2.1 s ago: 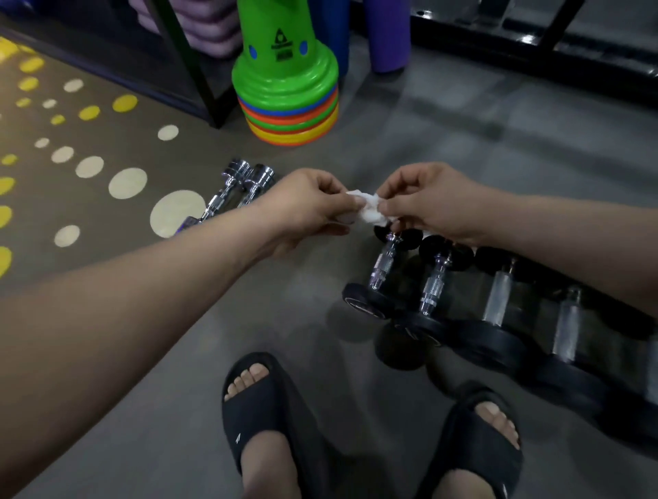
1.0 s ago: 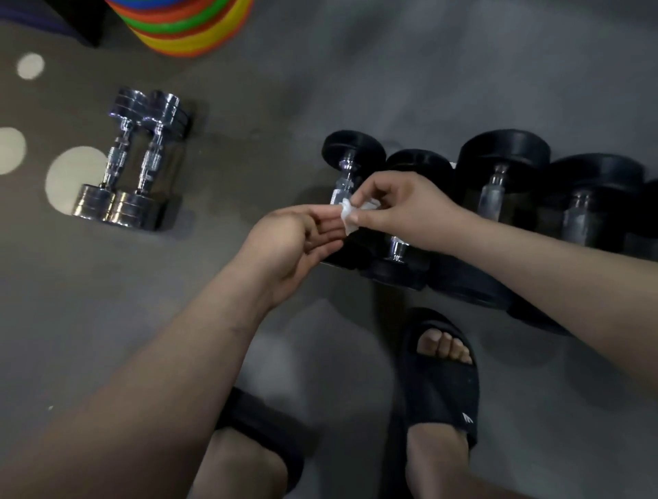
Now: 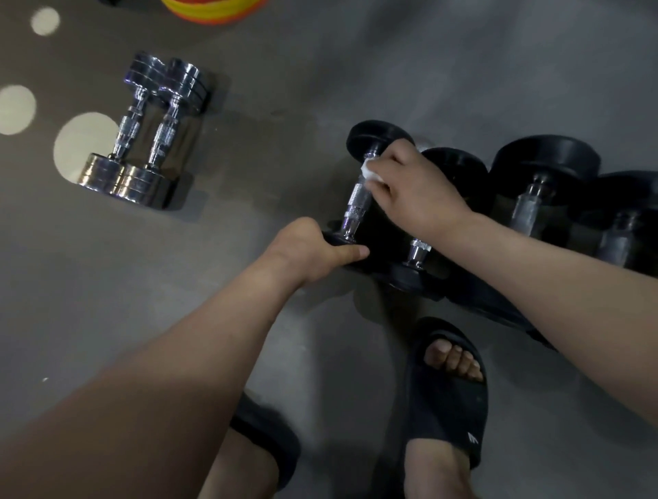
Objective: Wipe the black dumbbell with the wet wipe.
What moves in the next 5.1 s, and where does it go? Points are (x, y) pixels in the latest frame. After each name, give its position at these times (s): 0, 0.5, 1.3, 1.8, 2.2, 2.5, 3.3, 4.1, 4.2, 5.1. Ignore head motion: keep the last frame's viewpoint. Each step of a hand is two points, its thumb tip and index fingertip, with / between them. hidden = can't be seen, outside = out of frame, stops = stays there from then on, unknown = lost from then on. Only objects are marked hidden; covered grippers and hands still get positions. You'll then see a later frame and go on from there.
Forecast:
white wet wipe: (369, 172) (368, 179) (358, 201) (359, 195) (353, 217) (351, 223) (364, 181) (355, 163) (348, 178) (365, 177)
small black dumbbell with chrome handle: (360, 196) (361, 195) (360, 197) (360, 195) (360, 195) (360, 195) (360, 197) (349, 191) stops
left hand: (369, 252)/(333, 257) (365, 244)/(332, 256) (370, 245)/(335, 249) (369, 249)/(336, 251) (354, 253)/(330, 251) (353, 253)/(330, 250) (359, 252)/(332, 249) (344, 245)/(316, 241) stops
right hand: (373, 181)/(371, 179) (381, 190)/(366, 182) (372, 212)/(356, 210) (371, 200)/(363, 199) (365, 228)/(352, 223) (364, 232)/(348, 229) (378, 189)/(365, 179) (357, 169)/(358, 172) (350, 184)/(349, 188) (360, 180)/(357, 170)

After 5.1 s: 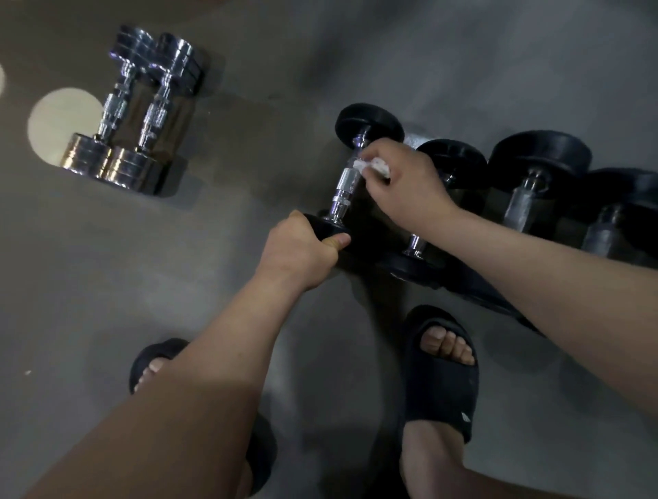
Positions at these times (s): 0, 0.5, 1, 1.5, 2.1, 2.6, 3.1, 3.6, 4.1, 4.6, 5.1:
white wet wipe: (370, 167) (373, 170) (363, 159) (346, 182) (337, 202) (346, 175) (337, 195) (333, 174) (330, 174) (345, 144) (320, 195)
small black dumbbell with chrome handle: (349, 180) (349, 181) (350, 181) (349, 180) (348, 179) (346, 181) (345, 177) (334, 176) stops
left hand: (343, 233)/(314, 227) (346, 234)/(315, 226) (347, 233)/(320, 228) (346, 233)/(325, 228) (343, 233)/(319, 225) (338, 231)/(316, 227) (334, 232)/(316, 228) (325, 221)/(308, 223) (326, 224)/(302, 222) (325, 224)/(297, 223) (322, 224)/(295, 220)
right hand: (365, 170)/(362, 160) (369, 177)/(363, 157) (369, 163)/(364, 159) (350, 192)/(344, 192) (347, 209)/(335, 208) (356, 175)/(345, 169) (347, 202)/(336, 200) (337, 175)/(331, 170) (336, 185)/(332, 184) (357, 151)/(349, 137) (330, 205)/(317, 200)

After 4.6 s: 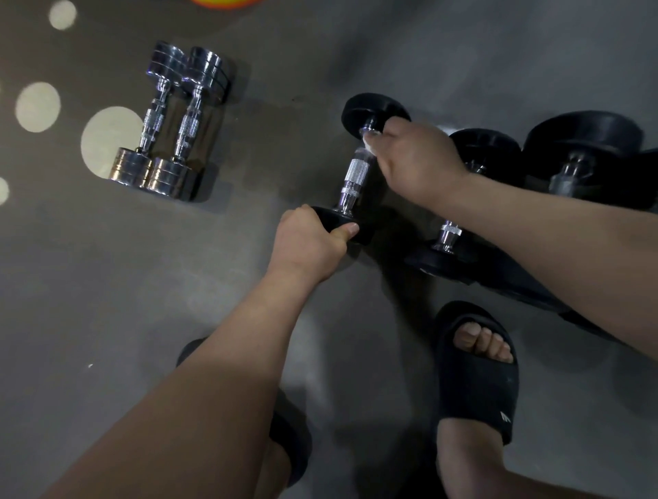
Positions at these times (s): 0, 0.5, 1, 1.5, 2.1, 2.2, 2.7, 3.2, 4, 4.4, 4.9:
white wet wipe: (369, 141) (345, 193) (351, 169) (353, 187) (370, 191) (370, 181) (349, 185) (351, 167) (361, 139) (373, 159) (374, 161)
left hand: (351, 222)/(324, 222) (348, 222)/(321, 219) (349, 222)/(323, 221) (343, 220)/(322, 218) (341, 219)/(323, 218) (342, 219)/(323, 218) (337, 219)/(322, 218) (333, 217)/(324, 216) (330, 217)/(321, 217) (329, 217)/(321, 217) (326, 210)/(311, 217)
right hand: (381, 147)/(372, 133) (356, 202)/(343, 198) (359, 174)/(347, 170) (365, 198)/(348, 187) (374, 196)/(368, 195) (373, 188)/(369, 187) (356, 193)/(346, 190) (358, 171)/(344, 166) (366, 144)/(358, 131) (371, 168)/(363, 151) (382, 158)/(375, 155)

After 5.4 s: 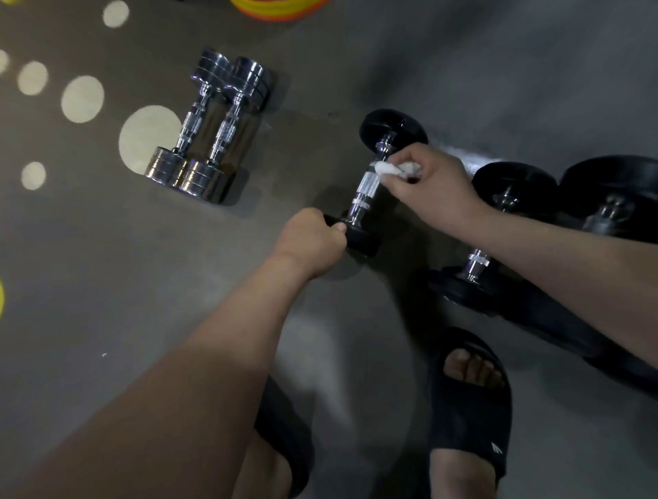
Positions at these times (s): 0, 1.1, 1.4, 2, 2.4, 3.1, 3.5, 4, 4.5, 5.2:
white wet wipe: (393, 170) (382, 154) (364, 190) (370, 174) (357, 199) (351, 208) (357, 177) (345, 171) (334, 192) (344, 174)
small black dumbbell with chrome handle: (369, 184) (368, 184) (368, 184) (368, 184) (368, 183) (364, 182) (359, 179) (347, 174) stops
left hand: (338, 222)/(330, 232) (364, 233)/(336, 230) (364, 235)/(334, 231) (364, 234)/(335, 230) (363, 235)/(334, 229) (351, 230)/(331, 227) (339, 223)/(322, 223) (343, 223)/(324, 229) (334, 224)/(318, 221) (333, 224)/(317, 219)
right hand: (387, 174)/(391, 168) (391, 164)/(382, 144) (374, 198)/(363, 191) (378, 183)/(369, 176) (369, 207)/(358, 205) (365, 215)/(350, 209) (364, 181)/(354, 173) (352, 183)/(344, 175) (343, 196)/(332, 192) (353, 182)/(342, 175)

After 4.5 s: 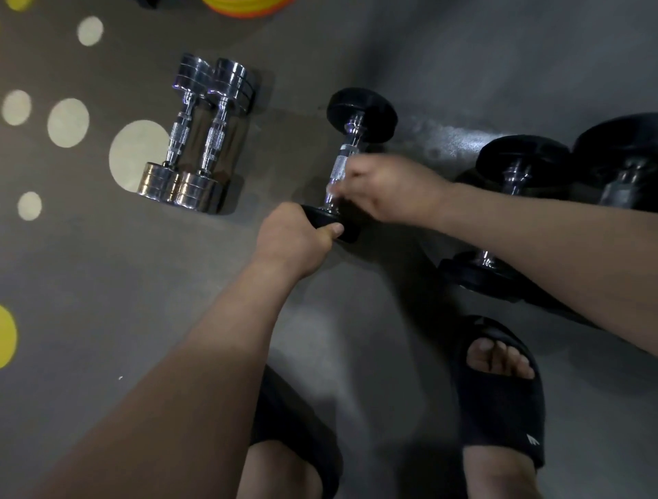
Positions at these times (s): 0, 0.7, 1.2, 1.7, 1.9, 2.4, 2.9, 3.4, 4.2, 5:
white wet wipe: (333, 188) (341, 169) (341, 164) (332, 175) (330, 175) (331, 156) (325, 169) (319, 162) (329, 134) (315, 160)
small black dumbbell with chrome handle: (341, 168) (341, 168) (339, 166) (335, 164) (333, 164) (330, 163) (328, 162) (321, 160) stops
left hand: (337, 222)/(320, 220) (335, 222)/(318, 219) (332, 221)/(315, 221) (321, 215)/(308, 215) (316, 214)/(309, 214) (309, 213)/(305, 212) (304, 211)/(298, 211) (292, 208)/(289, 206) (315, 211)/(303, 213) (309, 208)/(296, 211)
right hand: (343, 192)/(331, 189) (351, 176)/(339, 170) (347, 172)/(340, 165) (344, 179)/(329, 172) (339, 184)/(328, 175) (340, 160)/(330, 152) (334, 176)/(322, 167) (331, 171)/(320, 162) (333, 142)/(329, 138) (318, 170)/(312, 167)

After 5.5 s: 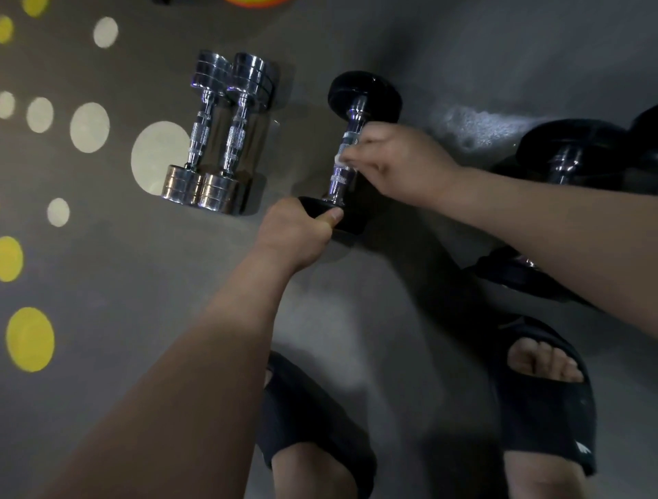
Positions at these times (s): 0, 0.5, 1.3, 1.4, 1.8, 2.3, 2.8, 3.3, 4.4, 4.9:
white wet wipe: (341, 157) (338, 164) (347, 134) (356, 137) (354, 135) (343, 139) (320, 191) (331, 142) (317, 158) (321, 185)
small black dumbbell with chrome handle: (347, 154) (343, 154) (343, 155) (343, 155) (342, 155) (337, 161) (333, 158) (332, 159) (322, 155) (321, 157)
left hand: (335, 207)/(322, 208) (329, 203)/(319, 208) (325, 202)/(317, 211) (329, 204)/(320, 212) (364, 218)/(304, 210) (358, 223)/(326, 226) (347, 226)/(318, 230) (356, 218)/(313, 217) (321, 213)/(310, 213) (320, 213)/(307, 215)
right hand: (346, 159)/(340, 160) (346, 174)/(336, 170) (348, 134)/(343, 129) (351, 137)/(344, 129) (350, 140)/(340, 130) (346, 145)/(338, 134) (333, 195)/(321, 194) (336, 147)/(329, 144) (323, 162)/(315, 162) (327, 183)/(315, 184)

